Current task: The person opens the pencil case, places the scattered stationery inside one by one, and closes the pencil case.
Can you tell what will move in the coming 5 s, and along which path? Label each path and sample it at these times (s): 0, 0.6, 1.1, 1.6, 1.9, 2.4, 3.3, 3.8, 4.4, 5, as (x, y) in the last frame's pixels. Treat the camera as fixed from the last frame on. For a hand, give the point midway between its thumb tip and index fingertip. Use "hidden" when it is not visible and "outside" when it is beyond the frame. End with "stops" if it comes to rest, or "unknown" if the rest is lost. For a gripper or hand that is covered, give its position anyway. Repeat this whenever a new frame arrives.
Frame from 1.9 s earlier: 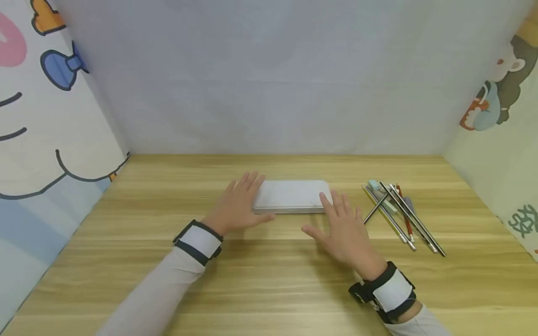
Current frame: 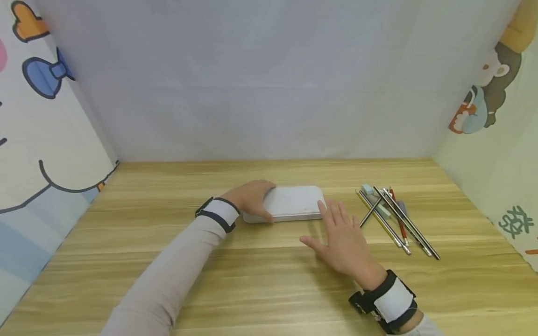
white plastic pencil case: (284, 203) (282, 205) (292, 210) (296, 209) (303, 213) (307, 213) (314, 222) (314, 222) (312, 222) (308, 222)
left hand: (271, 200) (266, 202) (272, 207) (275, 211) (282, 214) (287, 218) (296, 225) (294, 224) (283, 217) (272, 213)
right hand: (305, 216) (312, 211) (320, 199) (325, 188) (324, 185) (323, 181) (324, 184) (327, 184) (332, 181) (346, 179)

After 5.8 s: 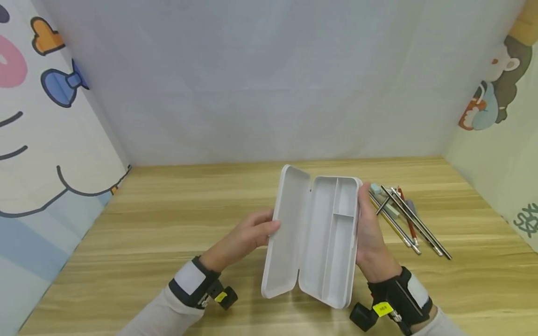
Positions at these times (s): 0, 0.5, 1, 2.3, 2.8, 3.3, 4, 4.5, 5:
white plastic pencil case: (313, 236) (307, 234) (319, 218) (306, 200) (305, 205) (301, 207) (297, 212) stops
left hand: (282, 216) (272, 214) (276, 216) (257, 204) (255, 200) (255, 197) (254, 201) stops
right hand: (345, 181) (347, 181) (363, 179) (352, 173) (330, 181) (327, 187) (321, 193) (318, 193) (317, 196)

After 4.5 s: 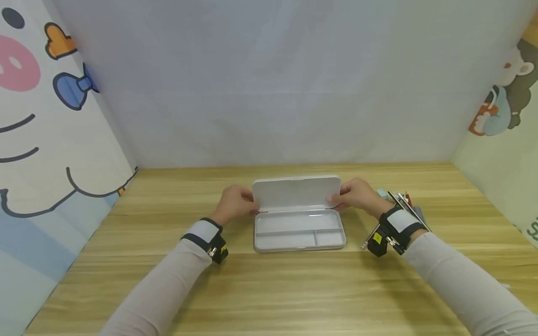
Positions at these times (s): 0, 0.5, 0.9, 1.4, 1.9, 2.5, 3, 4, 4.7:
black pencil with eraser tip: (425, 224) (425, 224) (425, 224) (425, 224) (425, 224) (425, 224) (424, 221) (422, 214) (400, 191)
right hand: (323, 198) (323, 201) (323, 201) (346, 198) (374, 194) (405, 208) unknown

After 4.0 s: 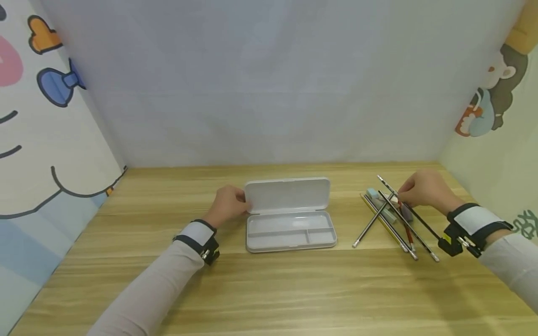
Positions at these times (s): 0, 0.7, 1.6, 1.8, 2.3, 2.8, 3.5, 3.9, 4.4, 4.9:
black pencil with eraser tip: (412, 212) (391, 190) (351, 179) (343, 179) (319, 185) (297, 198) (293, 214) (289, 221) (290, 226) (288, 231)
right hand: (387, 197) (367, 177) (331, 167) (323, 167) (302, 176) (284, 191) (279, 208) (277, 214) (277, 219) (277, 224)

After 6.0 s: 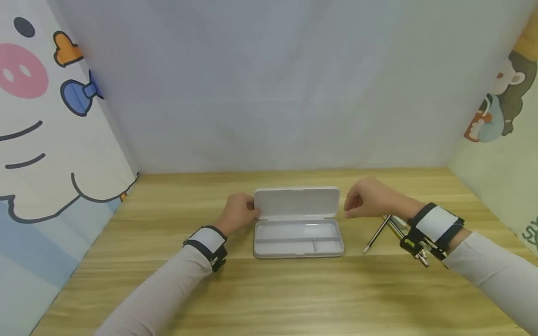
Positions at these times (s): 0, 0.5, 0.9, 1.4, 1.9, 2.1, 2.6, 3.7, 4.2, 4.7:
black pencil with eraser tip: (416, 227) (416, 227) (416, 227) (426, 230) (419, 220) (413, 220) (390, 222) (332, 209) (317, 212) (306, 221)
right hand: (339, 212) (385, 206) (399, 214) (401, 223) (396, 212) (390, 211) (367, 211) (321, 205) (305, 208) (296, 216)

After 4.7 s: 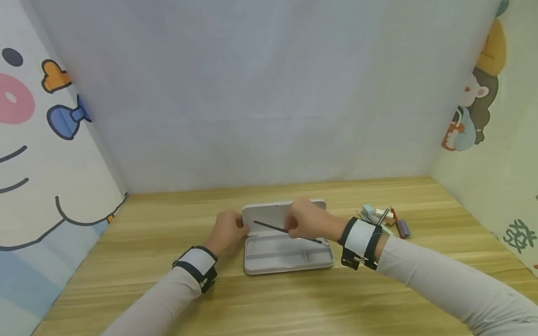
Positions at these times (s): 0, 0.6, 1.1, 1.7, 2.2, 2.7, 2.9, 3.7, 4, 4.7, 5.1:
black pencil with eraser tip: (293, 233) (287, 241) stops
black pencil with eraser tip: (382, 217) (382, 217) (382, 217) (382, 217) (382, 217) (382, 217) (382, 217) (370, 234) (366, 229) (333, 232) (306, 234)

